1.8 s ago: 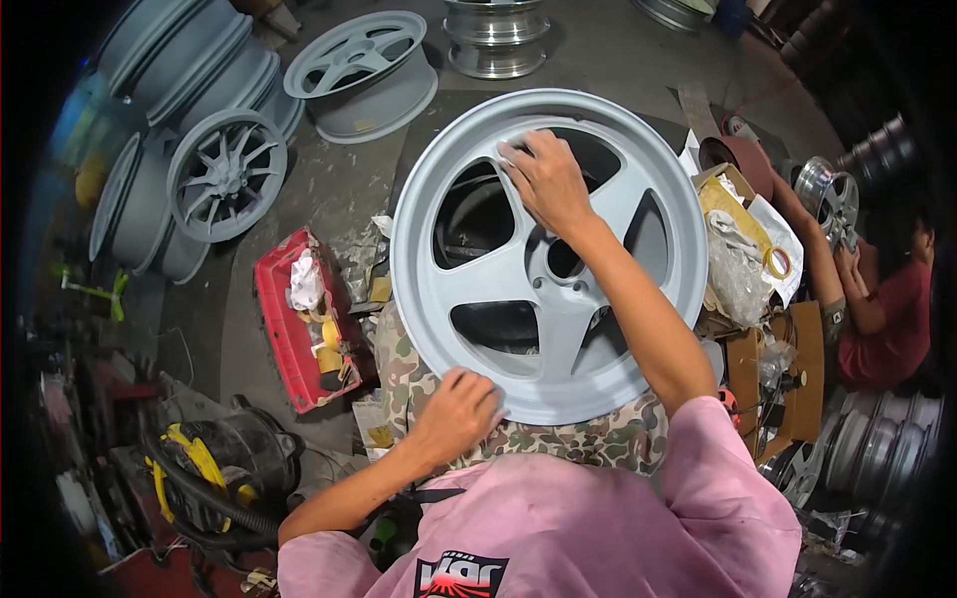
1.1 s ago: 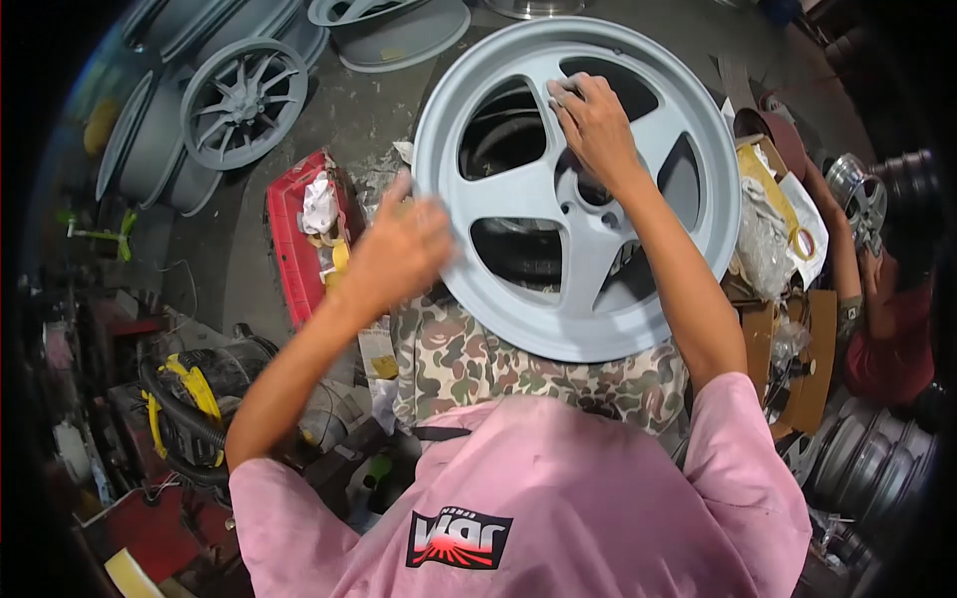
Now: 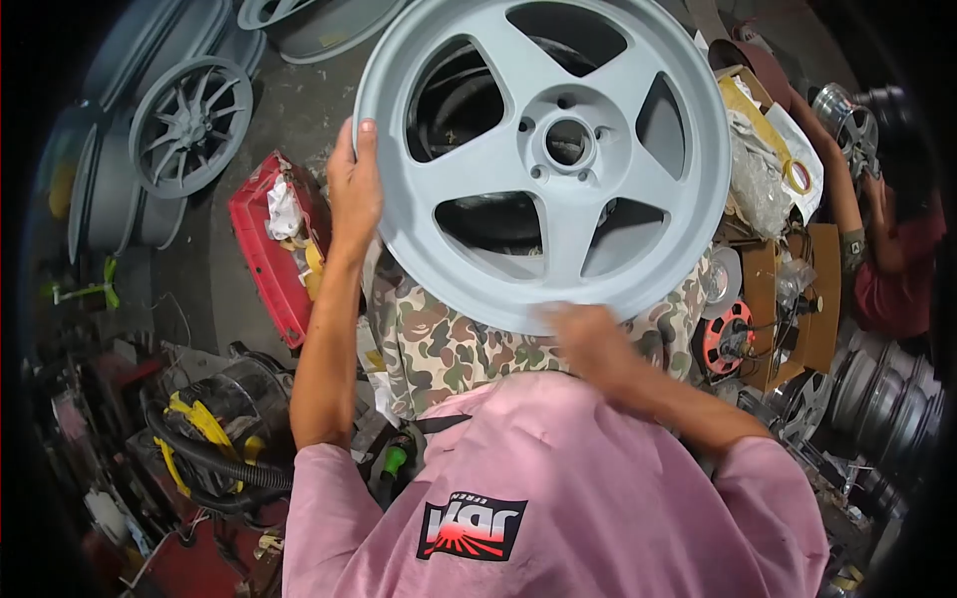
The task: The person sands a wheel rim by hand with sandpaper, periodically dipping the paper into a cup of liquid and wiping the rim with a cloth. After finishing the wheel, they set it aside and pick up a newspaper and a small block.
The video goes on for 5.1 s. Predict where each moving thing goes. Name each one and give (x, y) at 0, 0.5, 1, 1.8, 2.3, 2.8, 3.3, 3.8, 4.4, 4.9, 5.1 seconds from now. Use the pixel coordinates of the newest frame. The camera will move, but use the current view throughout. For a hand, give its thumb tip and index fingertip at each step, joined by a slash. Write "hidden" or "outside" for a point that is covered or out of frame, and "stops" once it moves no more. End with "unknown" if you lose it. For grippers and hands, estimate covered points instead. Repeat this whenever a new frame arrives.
folded piece of sandpaper: (547, 314) (521, 298) (478, 272) (496, 300) (438, 7) outside outside (431, 15) (596, 318) (526, 306) (626, 298)
left hand: (368, 122)/(378, 114) (389, 148)/(381, 121) (350, 136)/(383, 120) (346, 138)/(374, 121) (386, 143)/(373, 132) (388, 148)/(376, 139) (379, 144)/(374, 138) (373, 198)/(353, 139) (497, 343)/(510, 313) (515, 332)/(499, 273) (505, 328)/(507, 285)
right hand: (560, 336)/(533, 307) (529, 320)/(506, 303) (492, 293)/(474, 277) (508, 313)/(494, 304) (451, 30)/(427, 16) (615, 2)/outside outside (473, 31)/(442, 23) (619, 321)/(605, 316) (557, 337)/(537, 315) (642, 327)/(621, 300)

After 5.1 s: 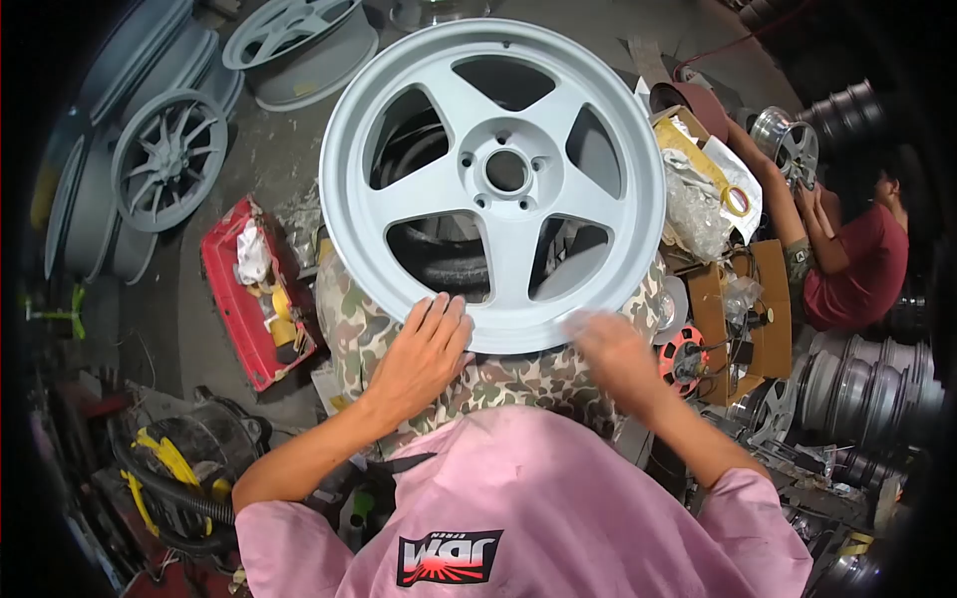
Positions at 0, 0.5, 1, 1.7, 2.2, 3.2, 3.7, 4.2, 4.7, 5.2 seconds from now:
grey five-spoke wheel rim: (496, 179) (487, 170) (475, 160) (496, 161) (505, 173) (502, 179) (503, 185) stops
folded piece of sandpaper: (574, 324) (643, 110) (325, 148) (341, 241) (545, 328) (466, 323) (464, 329) (422, 312) (445, 317) (509, 296)
left hand: (465, 360)/(465, 319) (407, 326)/(387, 282) (443, 360)/(396, 297) (336, 298)/(313, 263) (390, 313)/(378, 263) (345, 154)/(328, 137) (364, 130)/(350, 132) (361, 134)/(352, 138) (352, 132)/(347, 138) (353, 128)/(347, 136)
right hand: (592, 350)/(570, 327) (640, 120)/(640, 116) (348, 161)/(329, 150) (364, 292)/(338, 255) (554, 354)/(543, 339) (479, 340)/(465, 320) (479, 344)/(462, 329) (437, 336)/(416, 310) (452, 327)/(440, 314) (504, 286)/(501, 293)

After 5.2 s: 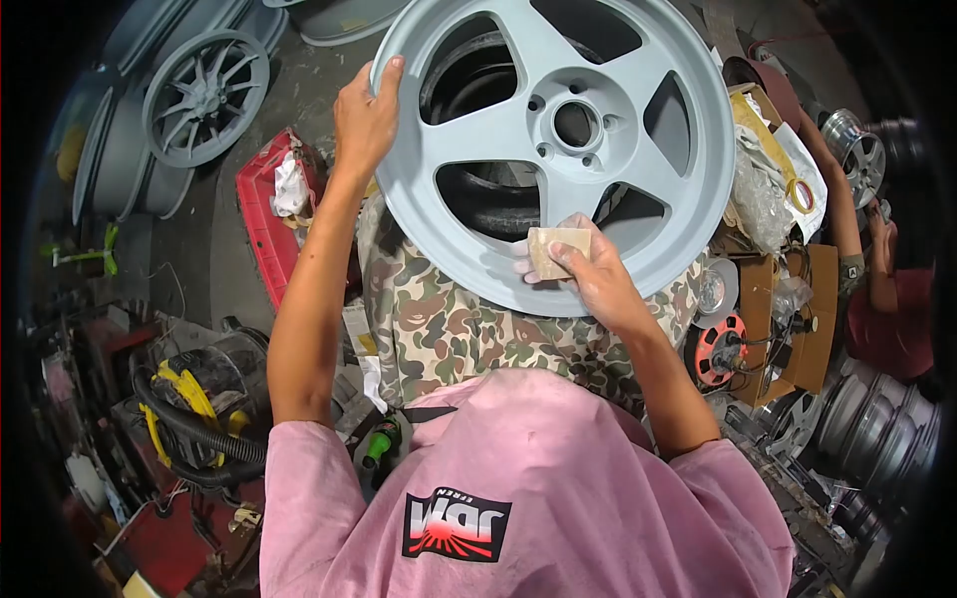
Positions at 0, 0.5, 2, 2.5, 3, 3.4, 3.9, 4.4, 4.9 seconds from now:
grey five-spoke wheel rim: (559, 135) (558, 131) (553, 134) (563, 135) (559, 126) (538, 86) (534, 58) (532, 56) (542, 51)
folded piece of sandpaper: (558, 253) (542, 273) (699, 177) (623, 5) outside (800, 163) (748, 223) (725, 242) (700, 218)
left hand: (397, 57)/(392, 67) (398, 60)/(393, 71) (402, 67)/(395, 71) (396, 67)/(391, 68) (365, 93)/(373, 100) (372, 93)/(368, 109) (410, 71)/(398, 63) (644, 208)/(610, 182) (577, 213)/(555, 192)
right hand: (553, 241)/(550, 248) (550, 288)/(543, 275) (696, 180)/(699, 176) (619, 16)/(613, 3) (557, 1)/outside (791, 161)/(787, 149) (740, 217)/(743, 221) (722, 239)/(724, 237) (707, 217)/(707, 216)

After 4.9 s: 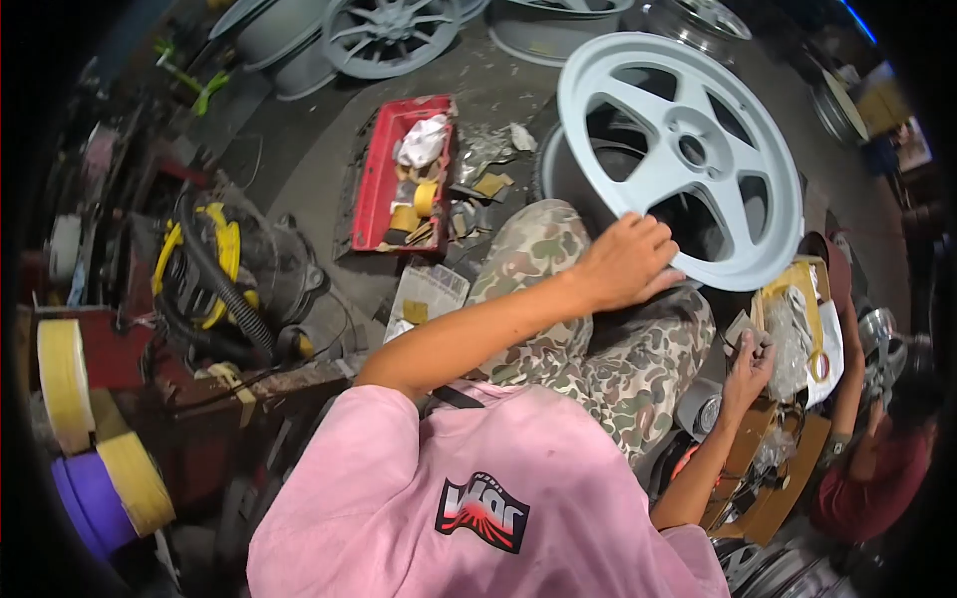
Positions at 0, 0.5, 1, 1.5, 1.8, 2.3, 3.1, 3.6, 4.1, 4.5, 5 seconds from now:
folded piece of sandpaper: (745, 333) (591, 219) (735, 427) (684, 418) (718, 368) (714, 361) hidden hidden hidden hidden hidden
large white cloth: (410, 344) (410, 344) (410, 344) (410, 344) (419, 337) (430, 347) (710, 272) (692, 250) (329, 157) (336, 162) (336, 162)
crumpled white cloth: hidden hidden hidden hidden hidden hidden (437, 309) (437, 309) (437, 309) (425, 306) (467, 260)
folded newspaper: (426, 299) (426, 299) (426, 299) (426, 299) (426, 299) (426, 299) (427, 309) (406, 310) (418, 308) (414, 292) (347, 239)
left hand: (676, 278)/(668, 256) (559, 238)/(562, 229) (403, 238)/(388, 235) (405, 332)/(394, 315) (428, 349)/(408, 330) (423, 354)/(415, 341) (452, 319)/(411, 291) (437, 306)/(434, 296) (429, 319)/(426, 300) (409, 326)/(401, 320) (313, 255)/(307, 250)
right hand: (750, 334)/(750, 335) (603, 233)/(605, 219) (735, 422)/(734, 421) (683, 412)/(681, 409) (711, 360)/(711, 358) (707, 350)/(703, 349) (750, 257)/(759, 250) (735, 254)/(752, 245) (427, 164)/(451, 128) (438, 325)/(445, 301) (479, 252)/(486, 229)

